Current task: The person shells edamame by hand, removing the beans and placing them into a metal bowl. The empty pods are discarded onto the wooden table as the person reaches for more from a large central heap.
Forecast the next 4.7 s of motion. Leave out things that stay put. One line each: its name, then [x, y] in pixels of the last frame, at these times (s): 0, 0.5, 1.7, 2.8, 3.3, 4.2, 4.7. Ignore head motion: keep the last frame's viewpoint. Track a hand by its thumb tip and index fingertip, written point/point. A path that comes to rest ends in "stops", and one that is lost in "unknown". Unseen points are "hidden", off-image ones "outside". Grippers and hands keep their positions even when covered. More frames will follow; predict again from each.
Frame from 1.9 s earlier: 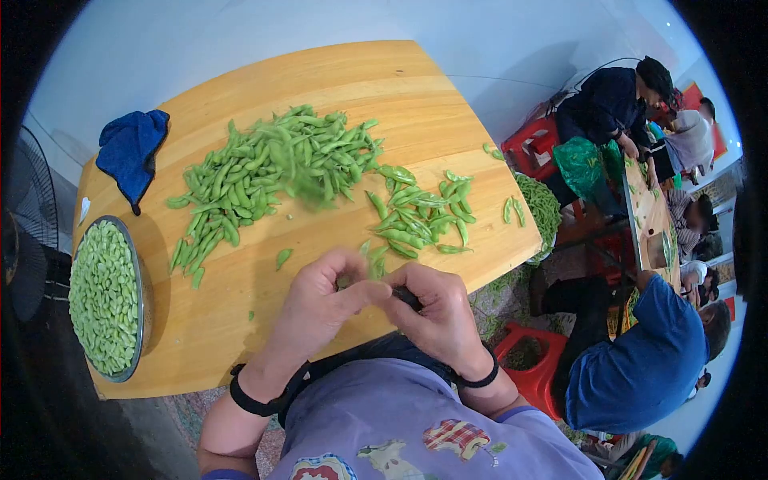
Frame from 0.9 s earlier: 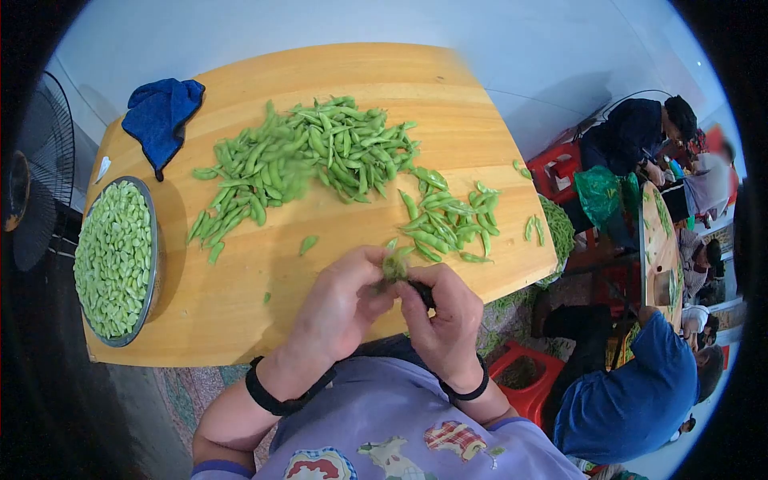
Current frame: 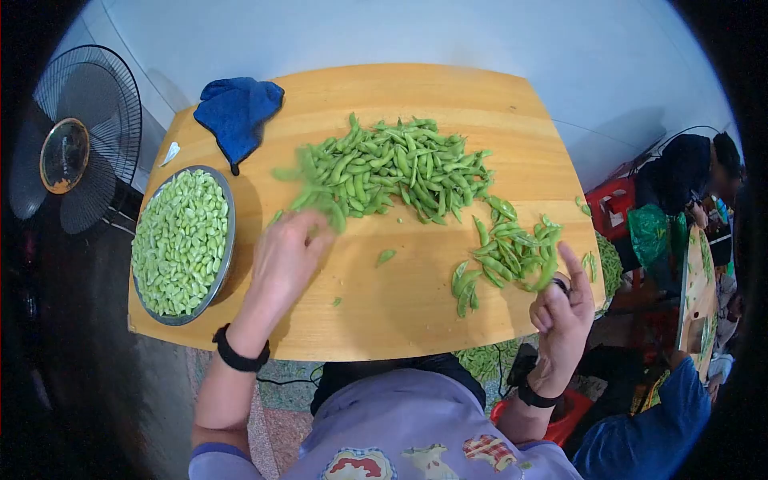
green edamame pod: hidden hidden [476, 296] [467, 310] [466, 307] [453, 319] [453, 326]
left hand: [329, 237]/[327, 231] [309, 235]/[301, 228] [448, 312]/[454, 305] [457, 331]/[450, 323] [465, 310]/[464, 310] [457, 330]/[452, 326] [444, 312]/[446, 330]
right hand: [548, 285]/[561, 251] [541, 281]/[538, 262] [484, 321]/[478, 302] [475, 326]/[473, 315] [471, 315]/[471, 310] [461, 332]/[459, 326] [476, 316]/[468, 314]

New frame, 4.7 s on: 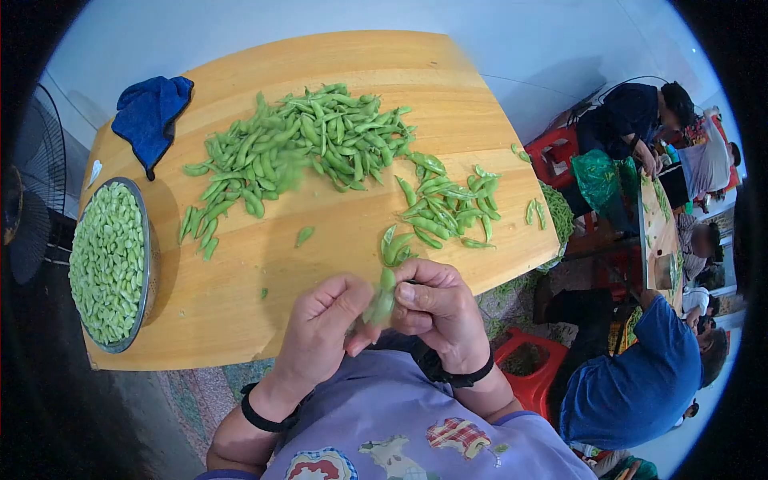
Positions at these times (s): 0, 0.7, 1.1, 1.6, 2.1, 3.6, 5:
green edamame pod: [380, 301] [364, 310] [330, 309] [288, 290] [278, 287] [289, 241] hidden
left hand: [366, 287]/[374, 307] [363, 284]/[359, 293] [324, 261]/[328, 270] [286, 263]/[284, 266] [273, 258]/[275, 261] [283, 248]/[281, 250] [200, 256]/[193, 257]
right hand: [406, 285]/[396, 284] [376, 313]/[381, 304] [346, 297]/[337, 295] [299, 277]/[299, 273] [284, 273]/[284, 273] [298, 265]/[304, 258] [453, 227]/[456, 221]

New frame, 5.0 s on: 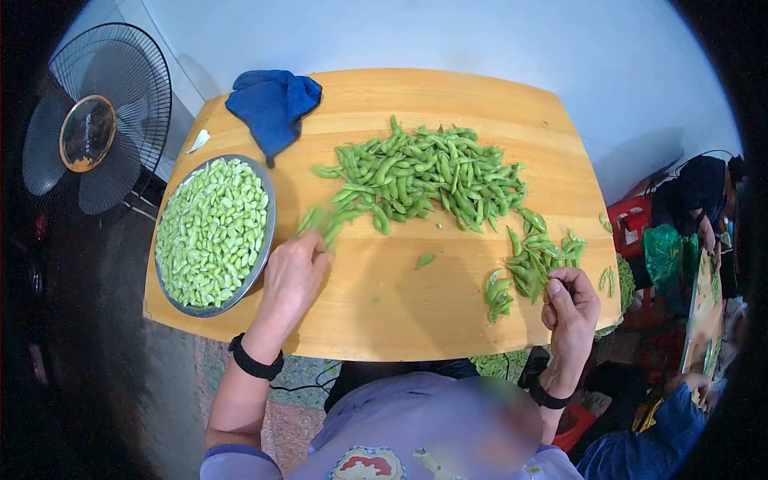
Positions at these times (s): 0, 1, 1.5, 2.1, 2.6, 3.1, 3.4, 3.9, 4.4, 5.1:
green edamame pod: [329, 233] [490, 304] [496, 307] [487, 313] [481, 321] [479, 326] [481, 343] [460, 334] hidden hidden
green edamame pod: hidden [334, 237] [334, 237] [334, 237] [334, 237] [334, 237] [334, 237] [334, 237] [337, 236] [486, 301]
handful of shelled beans: hidden [448, 303] [450, 311] [459, 319] [445, 318] [445, 322] [437, 321] [426, 321] [438, 314] [455, 305]
left hand: [323, 255]/[316, 253] [477, 308]/[474, 308] [478, 310]/[477, 306] [484, 320]/[481, 321] [474, 319]/[475, 319] [472, 319]/[475, 315] [464, 336]/[482, 329] [450, 327]/[450, 317] [330, 241]/[324, 236] [484, 314]/[477, 309]
right hand: [555, 282]/[558, 277] [505, 315]/[500, 300] [509, 319]/[505, 304] [499, 317]/[500, 310] [494, 336]/[490, 318] [488, 338]/[487, 323] [497, 339]/[488, 333] [477, 341]/[475, 336] [565, 296]/[559, 290] [507, 317]/[504, 299]

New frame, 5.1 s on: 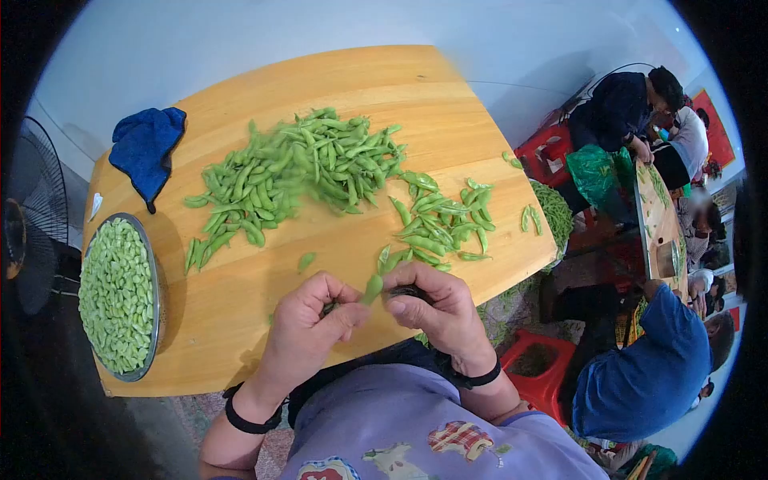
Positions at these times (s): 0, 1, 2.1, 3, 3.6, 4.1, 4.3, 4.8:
green edamame pod: [372, 289] [379, 303] [363, 296] [345, 302] [342, 323] [355, 314] [352, 285] [355, 271]
handful of shelled beans: [328, 307] hidden hidden [309, 283] [310, 299] [303, 306] [281, 274] hidden
left hand: [363, 308]/[355, 304] [358, 305]/[372, 316] [364, 315]/[374, 328] [343, 283]/[338, 289] [337, 312]/[332, 307] [329, 302]/[330, 290] [305, 279]/[304, 272] [334, 293]/[331, 279]
right hand: [390, 305]/[382, 286] [398, 305]/[391, 293] [378, 303]/[375, 295] [349, 302]/[350, 296] [349, 311]/[349, 311] [358, 294]/[355, 301] [362, 282]/[358, 287] [369, 274]/[359, 283]

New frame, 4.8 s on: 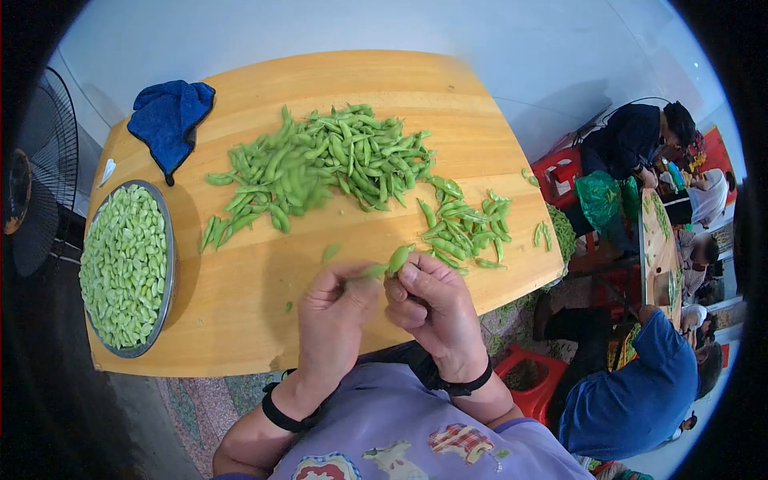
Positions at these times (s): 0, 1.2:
green edamame pod: [389, 264] [399, 326]
left hand: [371, 282]/[370, 269] [381, 309]/[379, 312]
right hand: [410, 266]/[398, 274] [411, 329]/[408, 313]

